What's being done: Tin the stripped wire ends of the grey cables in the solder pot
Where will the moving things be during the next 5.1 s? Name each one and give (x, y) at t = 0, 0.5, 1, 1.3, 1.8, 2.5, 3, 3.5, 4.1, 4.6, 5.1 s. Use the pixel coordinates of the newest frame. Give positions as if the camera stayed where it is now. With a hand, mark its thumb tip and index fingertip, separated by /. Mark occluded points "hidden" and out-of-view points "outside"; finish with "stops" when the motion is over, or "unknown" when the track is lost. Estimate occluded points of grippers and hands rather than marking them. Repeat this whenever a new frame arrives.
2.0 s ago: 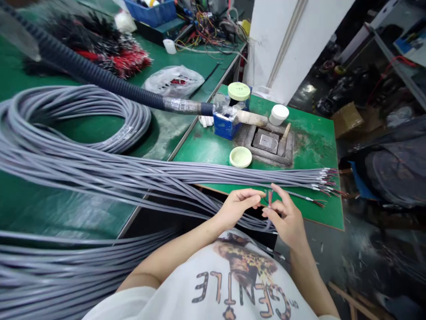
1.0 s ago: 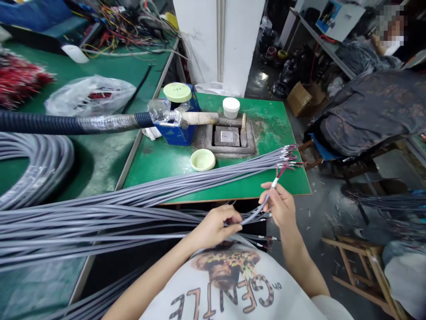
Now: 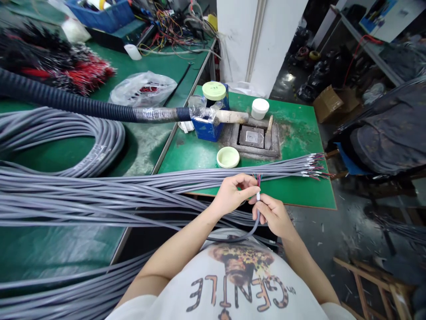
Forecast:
grey cable with stripped ends: (255, 227) (254, 225) (265, 224) (269, 210) (278, 219) (252, 203) (251, 185) (252, 182) (267, 163) stops
left hand: (261, 189)/(256, 187) (255, 187)/(251, 190) (253, 197)/(253, 197) (251, 195)/(248, 198) (228, 181)/(229, 183) (245, 183)/(247, 185) (211, 174)/(214, 172) stops
right hand: (257, 202)/(250, 204) (257, 202)/(249, 205) (259, 199)/(252, 198) (259, 198)/(256, 198) (271, 191)/(271, 199) (249, 177)/(249, 181) (231, 151)/(235, 156) (233, 148)/(237, 153) (263, 133)/(264, 135) stops

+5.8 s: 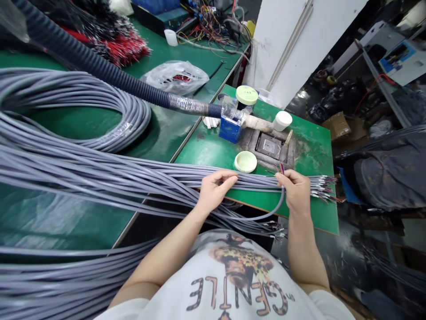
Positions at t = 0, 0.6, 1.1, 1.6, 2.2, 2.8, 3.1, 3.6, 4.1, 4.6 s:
grey cable with stripped ends: (278, 205) (271, 220) (266, 220) (262, 226) (261, 231) (256, 229) (257, 227) (256, 227) (256, 226) (287, 190)
left hand: (237, 178)/(237, 177) (264, 190)/(263, 188) (262, 200)/(264, 194) (269, 208)/(271, 212) (272, 215)/(273, 218) (262, 209)/(265, 211) (264, 210)/(265, 214) (259, 202)/(260, 202) (254, 190)/(256, 192) (221, 181)/(225, 176)
right hand: (277, 174)/(279, 183) (265, 189)/(267, 197) (269, 198)/(269, 184) (271, 201)/(267, 195) (297, 185)/(298, 195) (274, 186)/(273, 190) (271, 194)/(269, 195) (269, 193)/(268, 195) (261, 208)/(252, 202) (276, 162)/(271, 157)

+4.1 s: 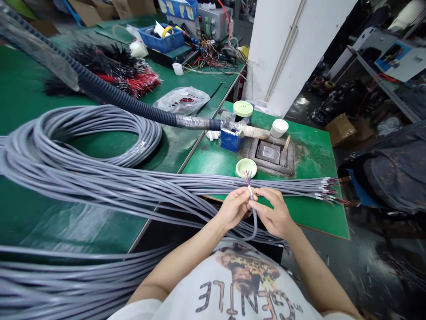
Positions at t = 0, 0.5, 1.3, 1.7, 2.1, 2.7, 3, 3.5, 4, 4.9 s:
grey cable with stripped ends: (256, 227) (284, 190) (266, 183) (268, 183) (278, 163) (268, 162) (268, 162) (281, 212) (266, 223) (268, 220)
left hand: (251, 192)/(255, 194) (220, 185)/(225, 180) (251, 210)/(255, 205) (252, 209)/(256, 205) (252, 209)/(256, 206) (252, 209)/(256, 206) (252, 209)/(257, 207) (248, 211)/(258, 205) (264, 204)/(267, 204) (260, 209)/(265, 207)
right hand: (261, 210)/(250, 204) (270, 166)/(266, 161) (253, 157)/(250, 156) (256, 155)/(253, 154) (281, 140)/(279, 140) (281, 141)/(278, 141) (280, 142)/(277, 143) (275, 199)/(272, 188) (268, 218)/(265, 213) (262, 218)/(262, 220)

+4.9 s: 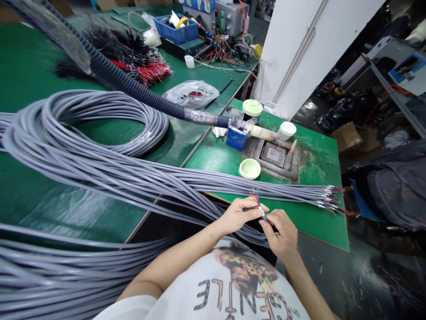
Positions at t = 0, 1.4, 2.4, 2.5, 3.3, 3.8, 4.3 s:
grey cable with stripped ends: (270, 225) (263, 236) (263, 229) (263, 229) (265, 232) (264, 234) (266, 237)
left hand: (262, 212)/(267, 211) (261, 207)/(256, 213) (254, 205)/(256, 213) (253, 203)/(256, 211) (261, 205)/(261, 212) (259, 207)/(257, 210) (253, 198)/(258, 205)

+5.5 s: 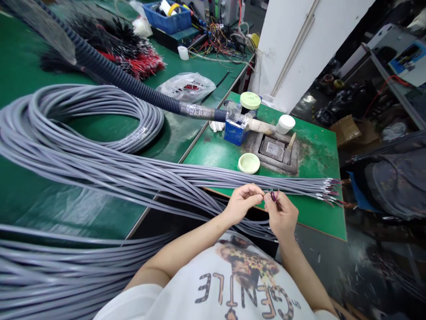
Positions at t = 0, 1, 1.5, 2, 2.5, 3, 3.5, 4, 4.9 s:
grey cable with stripped ends: (272, 218) (270, 197) (269, 195) (281, 185) (280, 187) (282, 188) (288, 198) (305, 194) hidden
grey cable with stripped ends: hidden hidden hidden hidden hidden hidden hidden (292, 244) (312, 219)
left hand: (263, 197)/(263, 196) (236, 176)/(238, 171) (236, 176)/(238, 171) (238, 180)/(239, 173) (238, 180)/(240, 173) (238, 180)/(240, 173) (238, 180)/(239, 174) (259, 202)/(263, 197) (279, 201)/(281, 187)
right hand: (266, 198)/(266, 204) (254, 160)/(253, 162) (252, 160)/(252, 161) (282, 151)/(283, 154) (280, 153)/(281, 155) (282, 155)/(282, 158) (295, 170)/(294, 173) (318, 241)/(316, 245) (343, 211)/(343, 200)

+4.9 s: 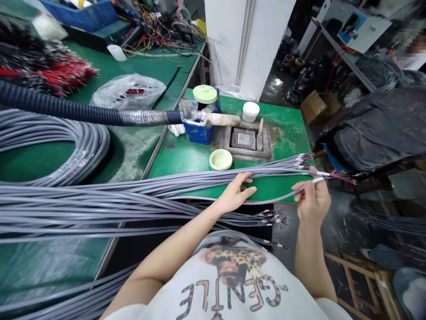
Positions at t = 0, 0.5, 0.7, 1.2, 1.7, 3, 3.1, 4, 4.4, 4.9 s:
grey cable with stripped ends: (288, 196) (268, 227) (263, 228) (256, 227) (254, 227) (256, 209) (256, 209) (250, 183) (250, 182) (258, 172)
left hand: (255, 188)/(256, 174) (262, 198)/(264, 192) (254, 195)/(251, 193) (241, 191)/(240, 191) (240, 189)/(239, 190) (241, 188)/(240, 191) (240, 188)/(239, 191) (209, 176)/(210, 174) stops
right hand: (311, 180)/(311, 170) (265, 207)/(261, 196) (255, 207)/(252, 200) (247, 203)/(244, 197) (245, 204)/(242, 195) (249, 192)/(247, 192) (247, 192)/(247, 193) (227, 154)/(228, 158) (227, 153)/(228, 157) (250, 137)/(250, 139)

